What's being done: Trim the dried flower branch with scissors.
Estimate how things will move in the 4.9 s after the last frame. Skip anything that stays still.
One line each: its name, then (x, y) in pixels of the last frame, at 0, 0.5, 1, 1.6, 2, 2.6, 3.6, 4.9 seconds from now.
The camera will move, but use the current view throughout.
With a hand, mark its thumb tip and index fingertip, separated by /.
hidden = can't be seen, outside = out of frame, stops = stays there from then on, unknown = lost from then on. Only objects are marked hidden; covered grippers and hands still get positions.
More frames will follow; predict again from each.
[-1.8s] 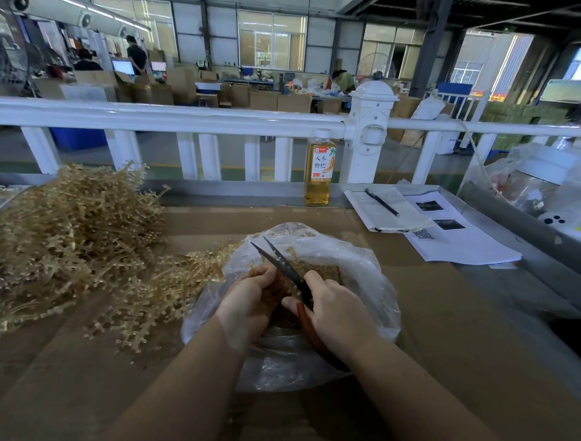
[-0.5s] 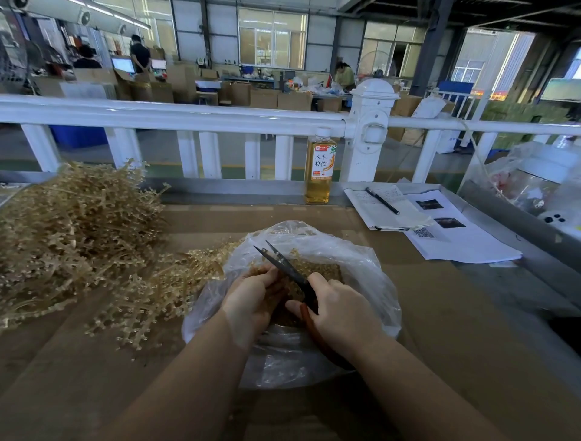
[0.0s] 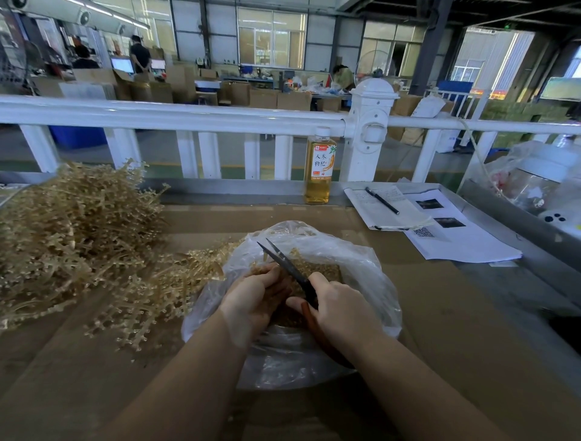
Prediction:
golden dried flower branch: (280, 265) (279, 265) (275, 265) (286, 265) (285, 262) (280, 253) (277, 248) (273, 250)
left hand: (283, 270)/(288, 267) (281, 272)/(284, 269) (272, 281)/(285, 269) (281, 282)/(289, 267) (286, 282)/(283, 268) (275, 269)/(271, 264) (270, 266)/(271, 261) (272, 269)/(268, 267)
right hand: (286, 294)/(305, 289) (287, 294)/(306, 292) (287, 290)/(305, 282) (292, 293)/(309, 284) (292, 294)/(309, 287) (292, 305)/(307, 293) (287, 298)/(304, 291) (289, 304)/(305, 290)

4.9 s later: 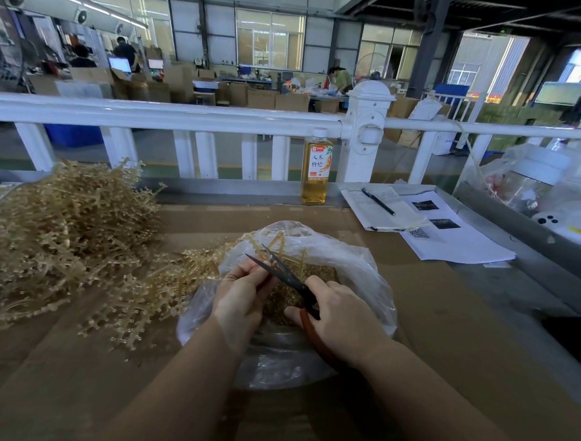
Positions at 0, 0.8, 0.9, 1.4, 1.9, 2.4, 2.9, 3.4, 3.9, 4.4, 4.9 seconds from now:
left hand: (268, 268)/(264, 266) (269, 270)/(267, 267) (269, 271)/(271, 265) (274, 273)/(276, 266) (276, 275)/(274, 269) (275, 275)/(273, 266) (274, 269)/(277, 268) (273, 269)/(277, 269) (272, 269)/(277, 268) (273, 271)/(272, 257) (272, 265)/(277, 260)

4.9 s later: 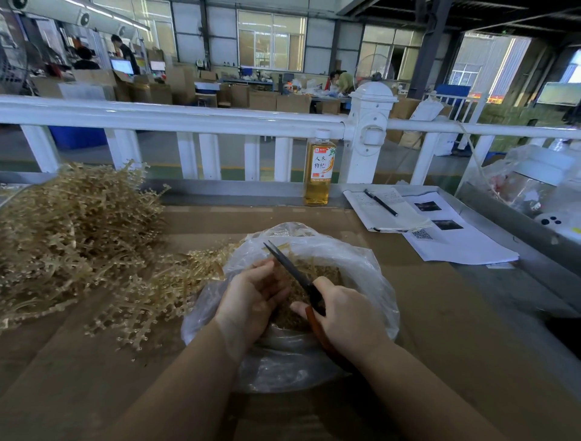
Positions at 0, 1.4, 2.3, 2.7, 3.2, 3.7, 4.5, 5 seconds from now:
left hand: (276, 266)/(281, 261) (269, 259)/(273, 260) (264, 265)/(266, 267) (266, 264)/(269, 264) (271, 266)/(270, 271) (265, 261)/(274, 261) (272, 267)/(270, 269) (277, 268)/(277, 270)
right hand: (291, 298)/(306, 292) (291, 303)/(311, 297) (290, 313)/(310, 302) (289, 309)/(305, 294) (287, 304)/(303, 294) (288, 305)/(304, 296) stops

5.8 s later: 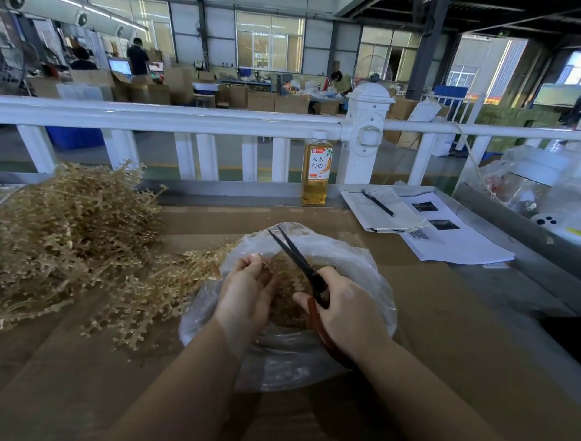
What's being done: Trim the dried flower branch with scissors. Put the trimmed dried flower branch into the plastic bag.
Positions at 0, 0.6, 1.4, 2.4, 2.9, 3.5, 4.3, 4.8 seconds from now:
golden dried flower branch: (271, 265) (259, 243) (297, 245) (381, 255) (395, 269) stops
left hand: (261, 256)/(263, 257) (213, 236)/(217, 236) (276, 240)/(292, 244) (277, 259)/(287, 268) (255, 248)/(257, 252) (223, 255)/(213, 250) (223, 255)/(218, 241) (209, 257)/(202, 245)
right hand: (293, 291)/(309, 284) (304, 292)/(310, 272) (323, 268)/(317, 261) (385, 270)/(379, 258) (312, 282)/(313, 272) (301, 291)/(311, 274) stops

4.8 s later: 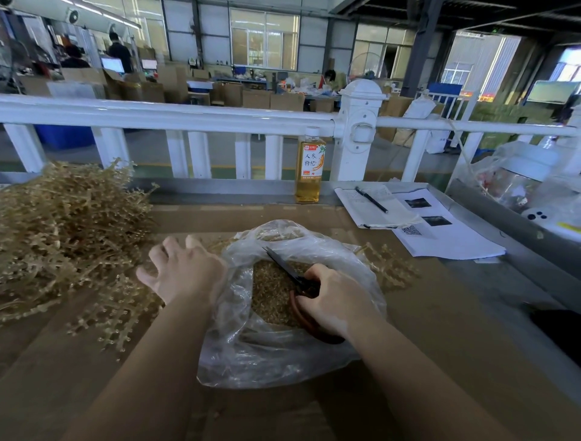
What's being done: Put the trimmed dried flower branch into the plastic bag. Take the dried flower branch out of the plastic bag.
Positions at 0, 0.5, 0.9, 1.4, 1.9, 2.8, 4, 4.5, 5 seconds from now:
scissors with red-brown handles: (304, 286) (303, 286) (305, 286) (313, 262) (307, 268) (310, 245) (304, 250) (307, 274) (305, 287)
golden dried flower branch: (118, 311) (113, 316) (120, 302) (227, 293) (262, 286) (273, 280) (268, 257) (254, 254) (250, 254)
left hand: (200, 256)/(193, 244) (174, 276)/(161, 251) (153, 260)/(151, 232) (273, 290)/(299, 277) (260, 279)/(253, 259) (258, 249)/(245, 237) (296, 272)/(290, 271) (272, 258)/(269, 255) (269, 264)/(259, 257)
right hand: (292, 290)/(300, 271) (293, 290)/(299, 269) (293, 289)/(300, 269) (301, 264)/(304, 257) (297, 278)/(300, 256) (298, 262)/(303, 235) (294, 265)/(299, 238) (281, 289)/(304, 267) (280, 306)/(301, 280)

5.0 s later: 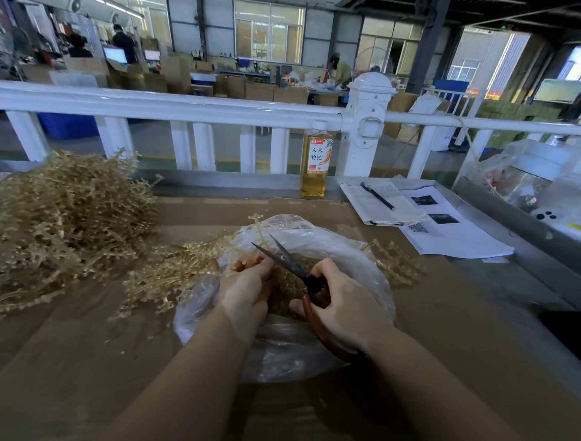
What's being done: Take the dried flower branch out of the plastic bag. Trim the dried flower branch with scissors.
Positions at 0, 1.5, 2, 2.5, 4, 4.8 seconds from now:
left hand: (275, 259)/(265, 251) (273, 260)/(275, 255) (278, 265)/(284, 259) (272, 256)/(275, 253) (272, 256)/(267, 256) (273, 262)/(272, 258)
right hand: (287, 301)/(308, 276) (292, 290)/(302, 277) (289, 285)/(301, 273) (290, 286)/(305, 274) (288, 292)/(304, 278) (284, 290)/(300, 275)

